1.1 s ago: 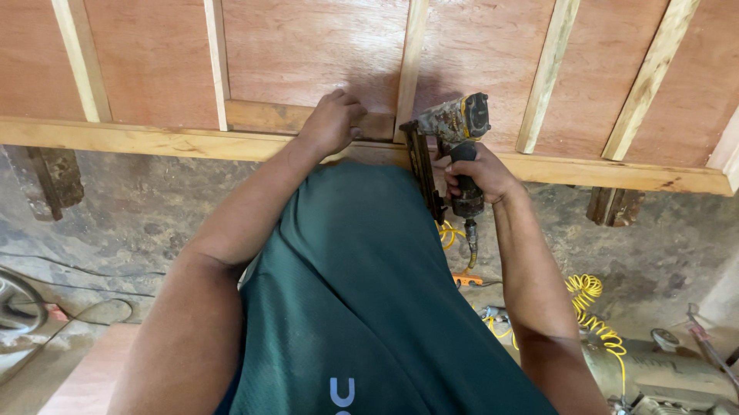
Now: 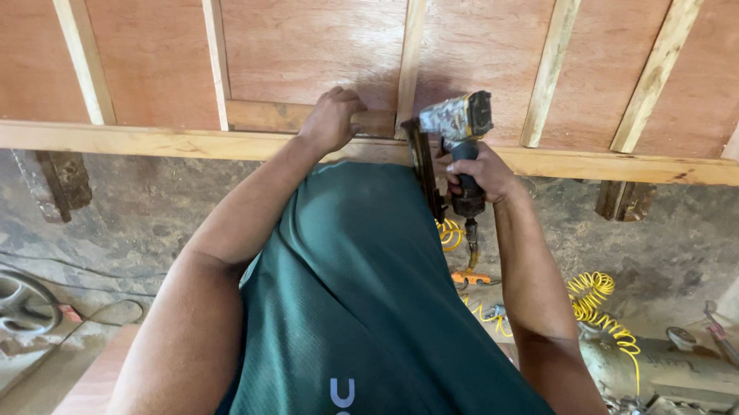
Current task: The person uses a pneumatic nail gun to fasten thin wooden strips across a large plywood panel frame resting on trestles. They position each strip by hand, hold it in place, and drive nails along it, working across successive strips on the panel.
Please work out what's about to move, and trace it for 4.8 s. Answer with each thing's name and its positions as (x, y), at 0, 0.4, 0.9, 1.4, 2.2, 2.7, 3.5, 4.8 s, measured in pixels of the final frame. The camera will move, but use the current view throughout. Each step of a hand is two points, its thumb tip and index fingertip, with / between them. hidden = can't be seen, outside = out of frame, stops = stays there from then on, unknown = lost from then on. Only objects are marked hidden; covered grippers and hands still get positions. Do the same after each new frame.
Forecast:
pneumatic nail gun: (455, 143) (454, 135) (455, 143) (396, 171) (375, 167) (379, 168) (392, 172) (461, 176)
left hand: (356, 128)/(364, 112) (357, 128)/(364, 111) (356, 127)/(364, 111) (361, 126)/(367, 111) (340, 137)/(348, 112) (330, 125)/(339, 99) (326, 125)/(329, 114) (406, 114)/(407, 100)
right hand: (452, 167)/(447, 158) (449, 162)/(443, 152) (450, 170)/(441, 158) (402, 194)/(405, 167) (373, 198)/(387, 186) (373, 196)/(395, 186) (380, 202)/(391, 194) (439, 198)/(451, 198)

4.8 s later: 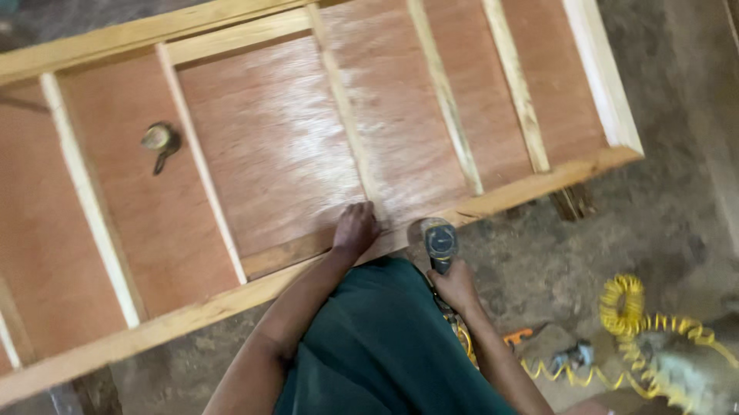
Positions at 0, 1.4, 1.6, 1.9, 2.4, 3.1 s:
pneumatic nail gun: (439, 247) (439, 259) (453, 258) (431, 219) (418, 205) (455, 237)
left hand: (375, 220)/(370, 210) (371, 223)/(370, 220) (371, 219)/(368, 221) (372, 211)/(367, 204) (367, 210)/(365, 197) (294, 211)/(291, 205)
right hand: (431, 271)/(441, 267) (432, 282)/(438, 283) (438, 275)/(444, 279) (392, 215)/(400, 216) (382, 199)/(391, 199) (443, 256)/(445, 253)

